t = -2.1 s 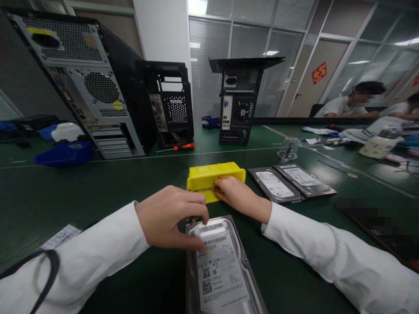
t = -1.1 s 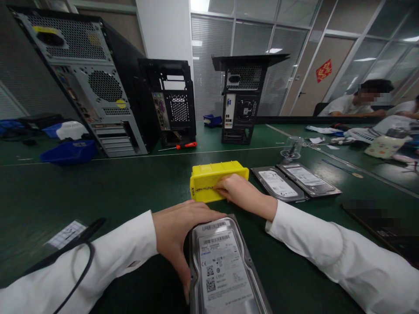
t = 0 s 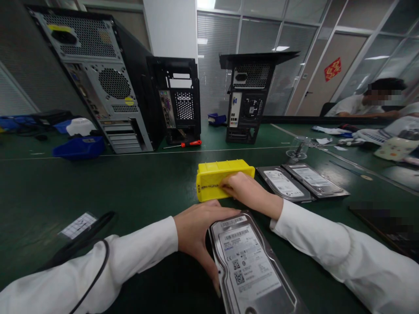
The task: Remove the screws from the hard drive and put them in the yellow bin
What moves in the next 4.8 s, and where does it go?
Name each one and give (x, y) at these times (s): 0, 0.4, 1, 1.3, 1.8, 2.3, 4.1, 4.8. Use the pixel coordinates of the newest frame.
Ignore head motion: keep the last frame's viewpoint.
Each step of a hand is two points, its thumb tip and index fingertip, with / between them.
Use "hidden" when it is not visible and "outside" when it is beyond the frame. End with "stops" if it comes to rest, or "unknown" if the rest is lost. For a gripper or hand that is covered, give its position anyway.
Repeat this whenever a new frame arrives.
silver hard drive with white label: (249, 264) (251, 266) (253, 262) (251, 253) stops
left hand: (219, 297)/(248, 216) (218, 279)/(243, 208) (220, 263)/(243, 203) (221, 262)/(244, 208) (218, 262)/(244, 207) (215, 259)/(240, 209) unknown
right hand: (225, 187)/(222, 190) (226, 186)/(222, 187) (222, 184)/(220, 187) (222, 187)/(220, 192) (221, 189)/(219, 193) (224, 188)/(219, 188) (233, 270)/(220, 268) (241, 279)/(218, 266)

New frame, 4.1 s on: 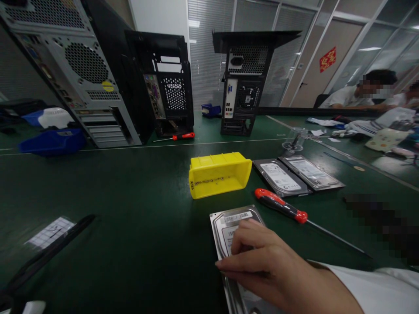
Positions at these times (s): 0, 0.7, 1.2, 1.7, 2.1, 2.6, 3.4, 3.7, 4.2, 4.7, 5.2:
large red and black screwdriver: (298, 215) (298, 215) (298, 215) (298, 215) (298, 215) (296, 216) (262, 207) (231, 199) hidden hidden hidden
small metal screw: (217, 263) (216, 267) (222, 271) (223, 273) (224, 274) (225, 272) (225, 272) (222, 270) (222, 272) (223, 277) (225, 283)
right hand: (230, 278)/(215, 275) (238, 287)/(212, 273) (261, 232)/(240, 223) (269, 183)/(262, 174) (268, 191)/(260, 179) (266, 204)/(257, 189) unknown

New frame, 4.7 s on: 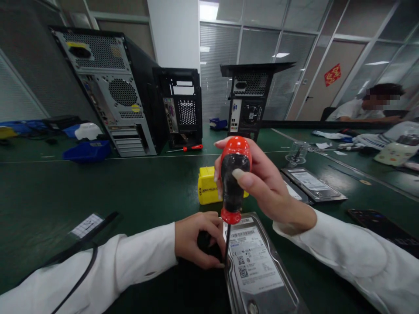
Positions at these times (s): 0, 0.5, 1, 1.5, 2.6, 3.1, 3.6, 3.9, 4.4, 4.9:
silver hard drive with white label: (254, 261) (254, 261) (254, 261) (254, 261) (254, 261) (254, 261) (254, 261) (254, 261) (254, 261) (260, 280)
large red and black screwdriver: (232, 205) (243, 217) (241, 212) (247, 209) (252, 211) (291, 220) hidden hidden hidden hidden
small metal screw: (225, 266) (227, 269) (228, 269) (228, 267) (230, 268) (235, 282) (242, 299) (246, 312) stops
left hand: (224, 270)/(227, 265) (226, 272)/(227, 267) (223, 272)/(227, 266) (222, 269)/(226, 264) (227, 271)/(226, 264) (233, 266)/(224, 257) (224, 261)/(217, 206) (233, 280)/(225, 211) (236, 291)/(236, 210) outside/(244, 230)
right hand: (236, 176)/(220, 147) (245, 180)/(222, 146) (241, 176)/(221, 147) (250, 165)/(239, 149) (266, 150)/(249, 159) (285, 140)/(241, 148) (289, 158)/(256, 167) (278, 184)/(252, 175) unknown

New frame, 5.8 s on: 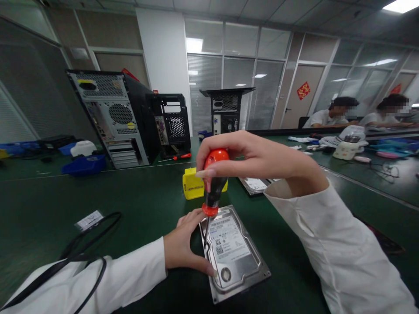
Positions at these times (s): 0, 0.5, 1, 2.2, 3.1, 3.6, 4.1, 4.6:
large red and black screwdriver: (211, 203) (211, 202) (203, 202) (204, 198) (201, 200) (198, 200) (198, 202) (198, 205)
left hand: (217, 280)/(215, 211) (206, 267)/(207, 239) (205, 256)/(206, 241) outside/(213, 206) (206, 260)/(204, 241) (205, 257)/(205, 244) (200, 264)/(205, 245) (202, 263)/(206, 246)
right hand: (207, 176)/(201, 177) (204, 164)/(192, 163) (191, 163)/(186, 168) (190, 165)/(192, 168) (195, 160)/(170, 151) (188, 168)/(190, 168) (187, 173)/(185, 167) (192, 163)/(182, 169)

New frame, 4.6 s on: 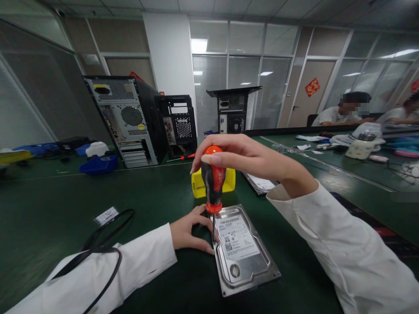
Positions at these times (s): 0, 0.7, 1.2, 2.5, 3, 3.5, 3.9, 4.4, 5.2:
silver hard drive with white label: (240, 246) (240, 246) (240, 246) (231, 228) (226, 230) stops
large red and black screwdriver: (214, 201) (219, 197) (213, 197) (214, 186) (208, 187) (207, 188) (204, 189) (202, 186) (204, 186)
left hand: (213, 258)/(216, 242) (215, 258)/(216, 242) (216, 259)/(216, 242) (224, 280)/(214, 193) (216, 283)/(211, 195) (202, 258)/(210, 203) (204, 233)/(204, 225) (200, 233)/(204, 228) (201, 237)/(205, 228)
right hand: (207, 161)/(197, 167) (215, 150)/(210, 162) (203, 158)/(200, 164) (214, 148)/(204, 153) (209, 148)/(197, 153) (207, 154)/(197, 154) (202, 153)/(185, 151) (196, 160)/(187, 148) (192, 156)/(192, 146)

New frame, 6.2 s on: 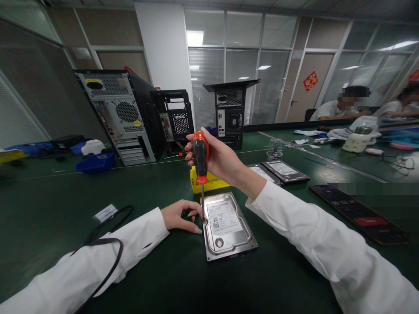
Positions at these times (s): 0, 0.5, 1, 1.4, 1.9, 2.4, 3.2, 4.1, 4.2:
left hand: (199, 234)/(206, 223) (207, 227)/(207, 223) (208, 224)/(207, 222) (207, 226)/(204, 221) (201, 228)/(208, 220) (201, 230)/(205, 223) (206, 231)/(204, 224) stops
right hand: (203, 130)/(190, 139) (194, 133)/(195, 145) (198, 130)/(187, 145) (194, 135)/(189, 146) (193, 135)/(193, 147) (189, 140)/(194, 141) (179, 151)/(185, 151) (183, 139)/(185, 154) (189, 139)/(186, 153)

